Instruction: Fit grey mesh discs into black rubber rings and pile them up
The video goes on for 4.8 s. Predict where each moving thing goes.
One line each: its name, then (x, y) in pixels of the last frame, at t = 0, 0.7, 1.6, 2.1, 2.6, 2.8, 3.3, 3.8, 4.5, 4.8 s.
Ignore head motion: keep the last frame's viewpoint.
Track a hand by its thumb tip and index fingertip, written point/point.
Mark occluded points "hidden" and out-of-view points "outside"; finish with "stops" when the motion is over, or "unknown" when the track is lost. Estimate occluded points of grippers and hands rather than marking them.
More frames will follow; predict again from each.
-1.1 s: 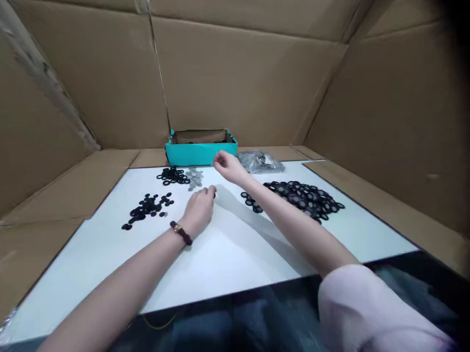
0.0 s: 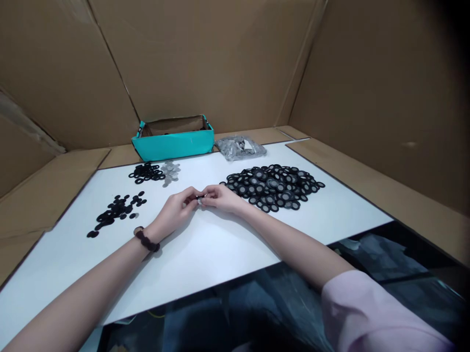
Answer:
left hand: (197, 200)/(202, 198) (202, 204)/(200, 201) (199, 199)/(197, 206) (198, 199)/(201, 195) (200, 199)/(201, 198) (199, 201)/(198, 204) (202, 198)/(199, 200) (200, 198)/(200, 200) (201, 201)/(199, 205) (201, 198)/(202, 196)

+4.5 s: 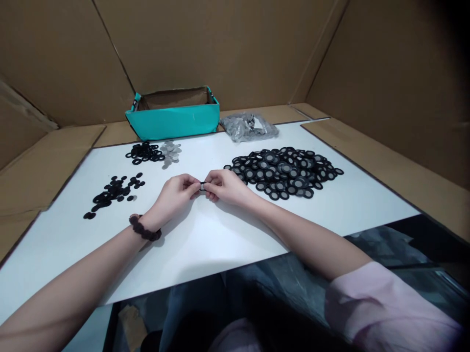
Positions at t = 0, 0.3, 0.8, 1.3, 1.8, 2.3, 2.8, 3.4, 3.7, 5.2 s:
left hand: (202, 185)/(200, 190) (202, 182)/(204, 180) (203, 183)/(203, 183) (202, 185)/(201, 188) (202, 182)/(204, 180) (203, 182)/(203, 185) (200, 181)/(198, 185) (200, 182)/(201, 179) (197, 182)/(196, 186) (197, 182)/(198, 185)
right hand: (203, 187)/(206, 190) (200, 184)/(203, 184) (199, 189)/(203, 189) (203, 187)/(205, 191) (201, 186)/(202, 189) (202, 187)/(205, 190) (202, 184)/(205, 189) (201, 183)/(203, 188) (203, 183)/(203, 186) (202, 182)/(191, 182)

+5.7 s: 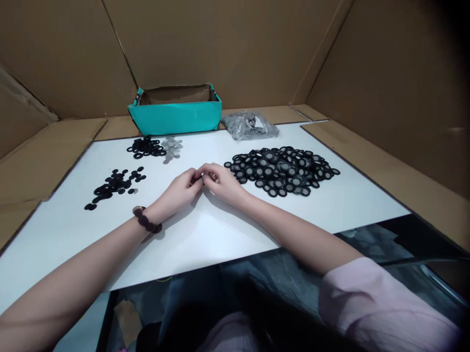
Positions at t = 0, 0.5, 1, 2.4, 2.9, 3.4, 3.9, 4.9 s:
black rubber ring: (203, 177) (280, 147) hidden hidden hidden hidden hidden hidden
grey mesh disc: (243, 161) (280, 147) hidden hidden hidden hidden hidden hidden
left hand: (204, 181)/(200, 184) (182, 182)/(181, 184) (186, 183)/(191, 188) (193, 191)/(201, 190) (192, 187)/(199, 187) (191, 189)/(198, 189) (189, 189)/(196, 190) (194, 178)/(191, 183)
right hand: (206, 177)/(196, 180) (284, 141)/(282, 142) (287, 125)/(281, 126) (183, 137)/(178, 140) (175, 146)/(175, 149) (174, 147)/(174, 149) (175, 138)/(175, 142) (206, 185)/(207, 183)

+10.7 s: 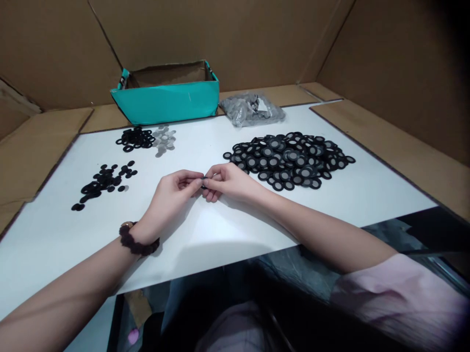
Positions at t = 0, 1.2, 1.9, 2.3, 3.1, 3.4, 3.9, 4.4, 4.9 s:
black rubber ring: (203, 182) (203, 181) (203, 170) (244, 139) hidden hidden hidden hidden hidden
grey mesh disc: (203, 182) (203, 182) (203, 170) (244, 139) hidden hidden hidden hidden hidden
left hand: (204, 179)/(205, 180) (205, 180)/(203, 185) (193, 171)/(197, 168) (170, 162)/(171, 154) (194, 175)/(193, 161) (195, 177)/(193, 162) (191, 181)/(198, 173) (196, 179)/(196, 166) (196, 179)/(196, 166)
right hand: (200, 183)/(204, 187) (200, 184)/(206, 184) (207, 171)/(204, 167) (252, 137)/(243, 136) (307, 76)/(297, 84) (190, 129)/(192, 132) (139, 144)/(140, 141) (168, 122)/(162, 117) (164, 137)/(165, 141)

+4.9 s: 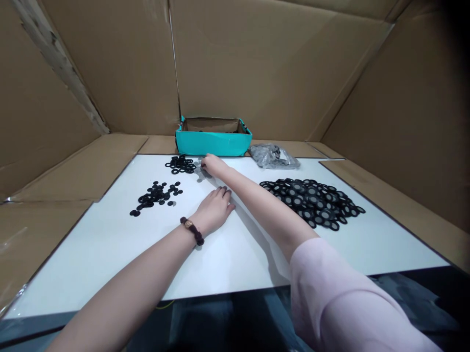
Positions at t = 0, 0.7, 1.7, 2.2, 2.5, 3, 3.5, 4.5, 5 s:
black rubber ring: (212, 154) (213, 157) (248, 192) (244, 198) (246, 201) (244, 197) (242, 198) (243, 200) (241, 195)
grey mesh disc: hidden hidden (250, 196) (245, 200) (245, 204) (243, 200) stops
left hand: (233, 204)/(231, 193) (232, 204)/(231, 192) (228, 188)/(229, 191) (243, 199)/(243, 198) (244, 200)/(241, 200) (242, 200)/(242, 199) (244, 203)/(239, 202) (240, 198)/(239, 202) (244, 198)/(241, 194)
right hand: (205, 166)/(203, 168) (210, 160)/(207, 161) (248, 193)/(249, 191) (243, 203)/(244, 199) (240, 206)/(246, 204) (238, 203)/(244, 202) (241, 200)/(243, 203) (243, 203)/(244, 205) (239, 195)/(244, 200)

